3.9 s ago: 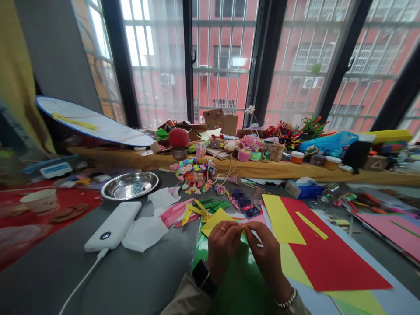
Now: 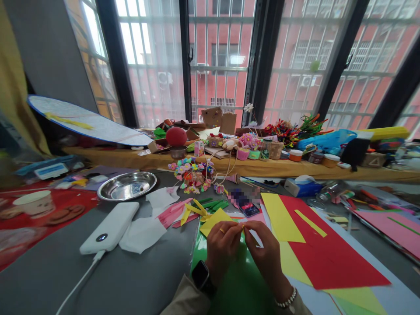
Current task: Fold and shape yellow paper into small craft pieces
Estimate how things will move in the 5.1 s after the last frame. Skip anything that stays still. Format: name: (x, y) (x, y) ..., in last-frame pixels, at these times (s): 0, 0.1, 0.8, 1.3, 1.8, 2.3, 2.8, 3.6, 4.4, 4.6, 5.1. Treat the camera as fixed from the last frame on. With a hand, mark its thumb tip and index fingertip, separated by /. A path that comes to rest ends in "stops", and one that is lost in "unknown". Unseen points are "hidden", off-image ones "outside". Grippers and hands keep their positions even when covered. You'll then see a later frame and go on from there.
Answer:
small yellow paper square: (243, 229) (243, 229) (243, 229) (243, 229) (244, 228) (244, 229) (247, 250) (248, 252) (248, 254) (248, 254) (246, 249)
right hand: (247, 232)/(243, 228) (248, 232)/(243, 228) (248, 231)/(244, 229) (248, 231)/(244, 229) (248, 231)/(244, 229) (248, 231)/(244, 228) (248, 228)/(249, 234) (247, 227)/(248, 234) (249, 227)/(247, 231) (249, 228)/(248, 233) (249, 228)/(249, 234)

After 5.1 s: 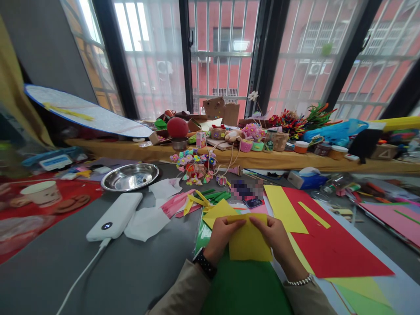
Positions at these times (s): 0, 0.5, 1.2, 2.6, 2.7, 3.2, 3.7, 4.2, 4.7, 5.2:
small yellow paper square: (249, 238) (248, 238) (248, 237) (247, 233) (248, 231) (246, 229) stops
right hand: (251, 218)/(252, 224) (250, 219)/(250, 223) (250, 217)/(249, 221) (253, 216)/(250, 217) (253, 216)/(251, 217) (251, 218)/(250, 218) (250, 217)/(249, 217) (250, 217)/(249, 218) (250, 217)/(248, 216) (251, 219)/(250, 221)

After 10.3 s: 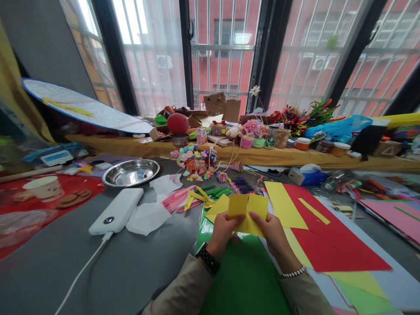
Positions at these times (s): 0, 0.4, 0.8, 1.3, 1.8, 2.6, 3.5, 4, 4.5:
left hand: (245, 215)/(244, 216) (245, 215)/(244, 214) (243, 213)/(243, 212) (243, 213)/(242, 212) (245, 218)/(244, 215) (244, 217)/(243, 218) (228, 202)/(220, 187) (232, 202)/(234, 201) (239, 205)/(242, 203)

